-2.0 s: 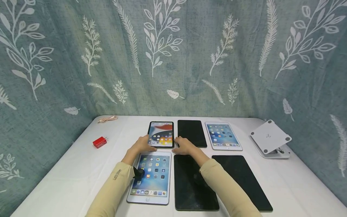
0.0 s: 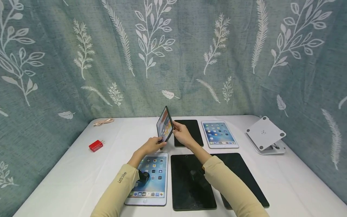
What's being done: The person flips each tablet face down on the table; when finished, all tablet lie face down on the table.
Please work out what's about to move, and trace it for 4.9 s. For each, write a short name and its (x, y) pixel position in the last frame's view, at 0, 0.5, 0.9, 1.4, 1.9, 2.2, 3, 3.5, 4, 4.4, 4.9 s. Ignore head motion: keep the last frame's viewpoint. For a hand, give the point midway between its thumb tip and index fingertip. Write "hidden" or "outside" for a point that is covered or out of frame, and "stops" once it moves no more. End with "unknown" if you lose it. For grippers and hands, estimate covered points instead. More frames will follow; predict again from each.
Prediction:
green-gray tablet with thin black bezel: (165, 125) (162, 127) (161, 127) (158, 128) (156, 128) (154, 128) (151, 128) (155, 130) (156, 133) stops
left hand: (170, 141) (169, 137) (169, 130) (164, 123) (160, 125) (158, 126) (148, 130) (150, 133) (151, 139) (150, 141) (151, 143)
right hand: (176, 124) (171, 125) (170, 129) (165, 131) (162, 134) (161, 135) (162, 144) (168, 142) stops

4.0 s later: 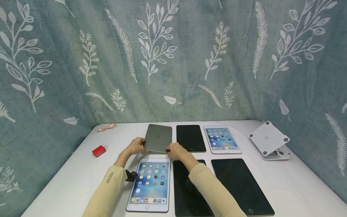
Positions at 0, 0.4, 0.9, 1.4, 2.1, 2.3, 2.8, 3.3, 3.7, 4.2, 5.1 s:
black tablet with dark gray back: (190, 138) (190, 138) (190, 138) (190, 138) (190, 138) (190, 138) (190, 138) (190, 138) (190, 138) (190, 135) (200, 131)
left hand: (153, 144) (153, 147) (153, 149) (152, 148) (166, 144) (173, 144) (184, 150) (185, 150) (184, 150) (185, 150) (199, 149)
right hand: (171, 149) (171, 149) (171, 149) (171, 149) (177, 142) (184, 141) (202, 145) (204, 149) (203, 148) (204, 142) (212, 130)

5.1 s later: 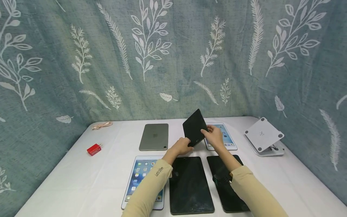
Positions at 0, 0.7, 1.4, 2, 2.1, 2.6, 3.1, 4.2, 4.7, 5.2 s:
black tablet with dark gray back: (195, 128) (194, 126) (189, 127) (185, 129) (184, 129) (182, 131) (185, 134) stops
left hand: (195, 146) (199, 145) (195, 128) (189, 126) (186, 127) (179, 135) (180, 141) (180, 147) stops
right hand: (207, 126) (206, 122) (198, 131) (193, 136) (192, 137) (191, 141) (196, 144) (199, 145) stops

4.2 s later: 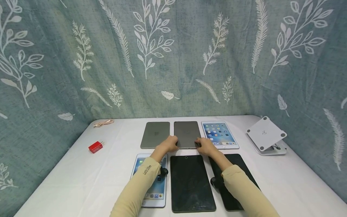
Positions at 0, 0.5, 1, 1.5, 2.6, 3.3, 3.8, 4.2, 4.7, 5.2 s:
white tablet with gold back: (220, 134) (220, 134) (220, 134) (220, 134) (220, 134) (219, 134) (221, 131) (226, 128) (225, 127) (221, 129)
left hand: (182, 145) (181, 146) (181, 146) (181, 147) (210, 148) (212, 148) (214, 148) (222, 150) (229, 143) (230, 131)
right hand: (200, 144) (200, 144) (200, 144) (200, 144) (237, 141) (238, 145) (240, 134) (245, 128) (240, 123) (234, 125)

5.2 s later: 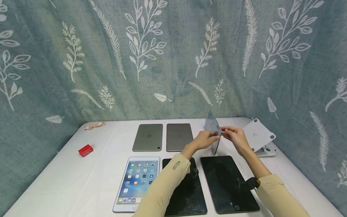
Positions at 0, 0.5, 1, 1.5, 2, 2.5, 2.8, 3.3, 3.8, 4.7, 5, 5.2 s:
white tablet with gold back: (213, 131) (208, 131) (204, 133) (206, 133) (209, 136) stops
left hand: (221, 133) (214, 127) (206, 131) (205, 139) (206, 147) (204, 150) (205, 151) (199, 144) (168, 147) (137, 166) stops
right hand: (225, 128) (216, 136) (211, 141) (215, 143) (218, 146) (220, 148) (220, 148) (214, 144) (189, 148) (162, 164) (161, 163) (162, 159)

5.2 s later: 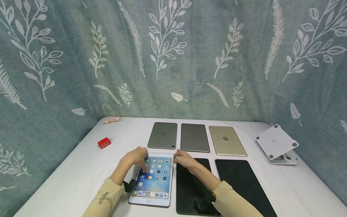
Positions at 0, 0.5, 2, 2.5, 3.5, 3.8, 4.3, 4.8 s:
white tablet with gold back: (153, 178) (158, 172) (159, 168) (153, 171) (153, 175) stops
left hand: (153, 162) (158, 160) (161, 141) (150, 145) (148, 158) (149, 160) (149, 166) (156, 161)
right hand: (177, 158) (176, 146) (166, 154) (163, 162) (172, 169) stops

